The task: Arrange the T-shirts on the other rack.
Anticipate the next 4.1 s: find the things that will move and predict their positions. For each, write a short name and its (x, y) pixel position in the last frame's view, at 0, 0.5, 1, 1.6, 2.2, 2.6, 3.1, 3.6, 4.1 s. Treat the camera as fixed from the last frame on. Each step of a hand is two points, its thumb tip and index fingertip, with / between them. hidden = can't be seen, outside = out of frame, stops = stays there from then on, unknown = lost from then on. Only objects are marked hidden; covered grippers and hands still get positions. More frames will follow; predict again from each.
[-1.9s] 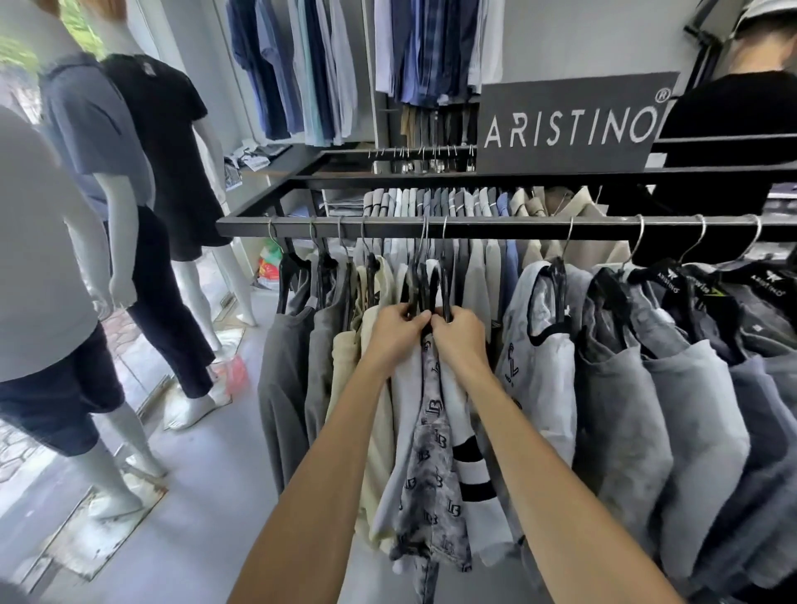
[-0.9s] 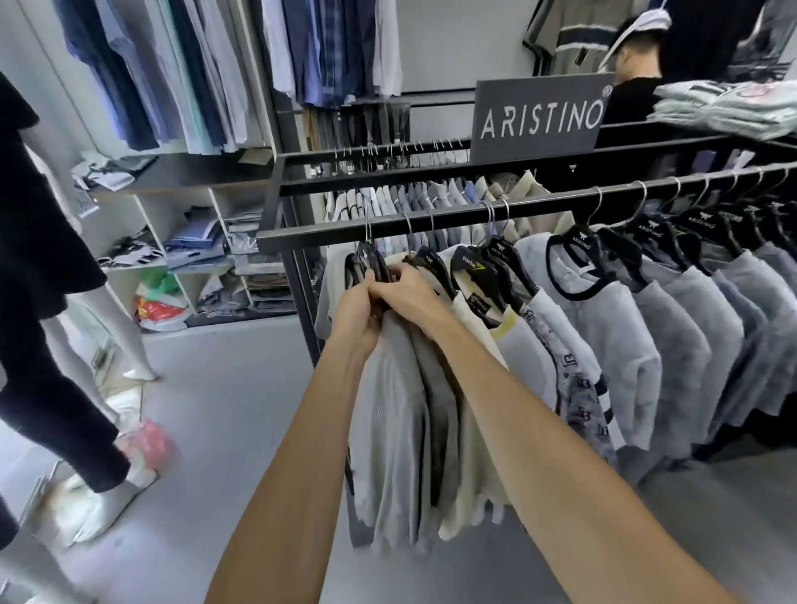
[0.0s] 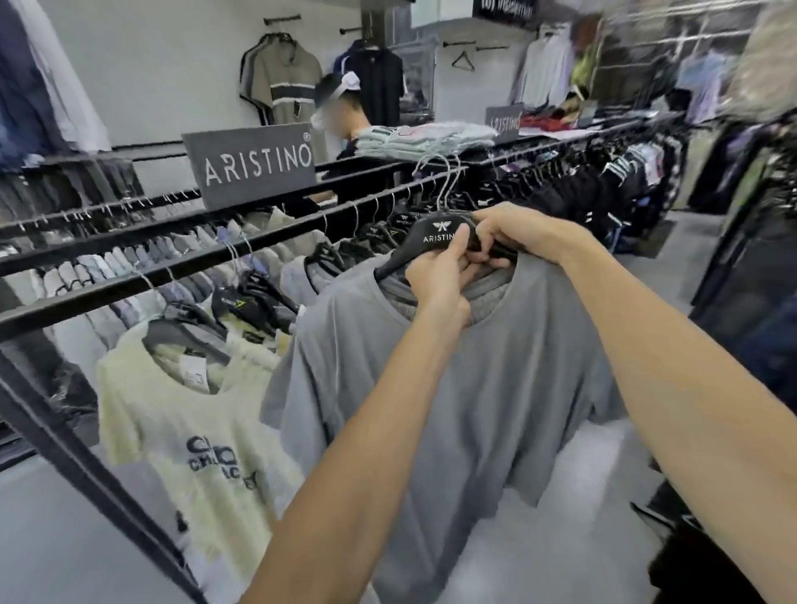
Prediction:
bunch of gray T-shirts: (467, 405) (543, 411) (543, 411) (548, 400) (529, 392) (485, 382) (406, 340) (409, 320) (411, 323)
white T-shirt with black collar: (299, 280) (299, 280) (299, 280) (299, 280) (299, 280) (332, 302) (318, 341) stops
dark gray T-shirt: (406, 296) (406, 296) (406, 296) (406, 296) (407, 319) (381, 357) (362, 390) stops
left hand: (472, 237)/(472, 247) (510, 247)/(518, 261) (510, 255)/(511, 276) (490, 284)/(495, 291) (412, 300)/(417, 300) (371, 326)/(382, 330) (373, 264)/(377, 265) (352, 257)/(357, 260) (353, 253)/(359, 262)
right hand: (482, 251)/(477, 247) (522, 258)/(516, 261) (531, 258)/(528, 260) (526, 262)/(522, 265) (513, 274)/(509, 278) (456, 279)/(452, 284) (374, 244)/(375, 249) (357, 242)/(354, 257) (370, 237)/(367, 249)

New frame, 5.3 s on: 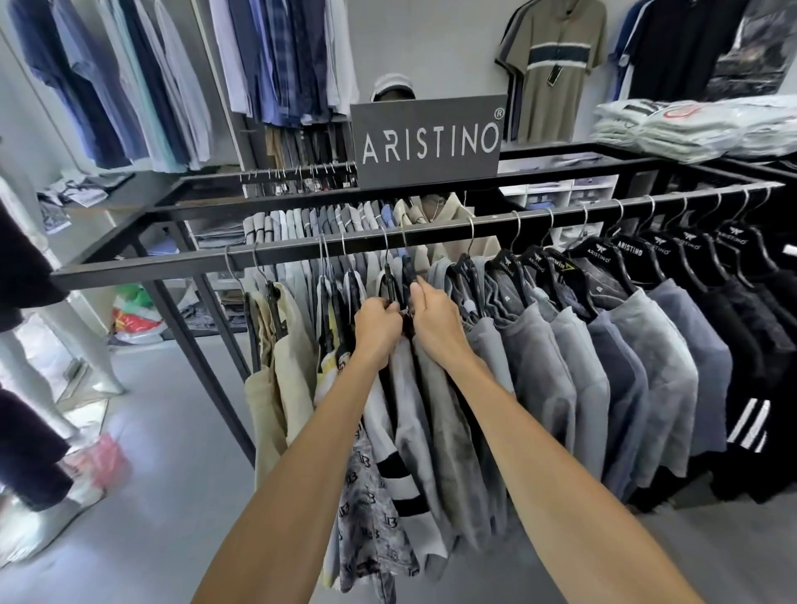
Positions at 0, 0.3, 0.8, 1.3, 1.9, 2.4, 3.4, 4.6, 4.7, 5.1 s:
gray letter-patterned T-shirt: (367, 511) (367, 511) (367, 511) (364, 491) (240, 506) (249, 496) (269, 514) (126, 511) stops
white T-shirt with black-striped sleeves: (396, 473) (396, 473) (396, 473) (388, 457) (283, 460) (331, 453) (352, 421) stops
white T-shirt with black collar: (411, 417) (411, 420) (404, 423) (388, 410) stops
dark gray T-shirt: (451, 442) (456, 445) (452, 440) (444, 415) stops
white T-shirt with yellow trim: (327, 392) (327, 392) (327, 392) (330, 443) (228, 462) (233, 472) (253, 478) (196, 513) (208, 497) (200, 480)
cream T-shirt: (296, 380) (296, 380) (296, 380) (296, 380) (172, 416) (180, 418) (186, 507) outside stops
cream T-shirt with dark lettering: (267, 417) (267, 417) (267, 417) (267, 417) (147, 454) (167, 446) (212, 504) (186, 499) (175, 510) (192, 415)
left hand: (392, 305)/(398, 322) (390, 306)/(399, 321) (384, 308)/(387, 311) (330, 312)/(335, 317) (241, 323)/(256, 337) (248, 323)/(264, 322) (236, 330)/(242, 330) (139, 357)/(145, 359) (136, 354)/(118, 335) (236, 304)/(243, 316)
right hand: (416, 285)/(412, 286) (437, 294)/(432, 311) (436, 297)/(433, 290) (344, 317)/(353, 316) (275, 327)/(273, 338) (330, 330)/(328, 325) (282, 326)/(299, 287) (205, 328)/(225, 304) (234, 336)/(263, 306) (249, 347)/(250, 347)

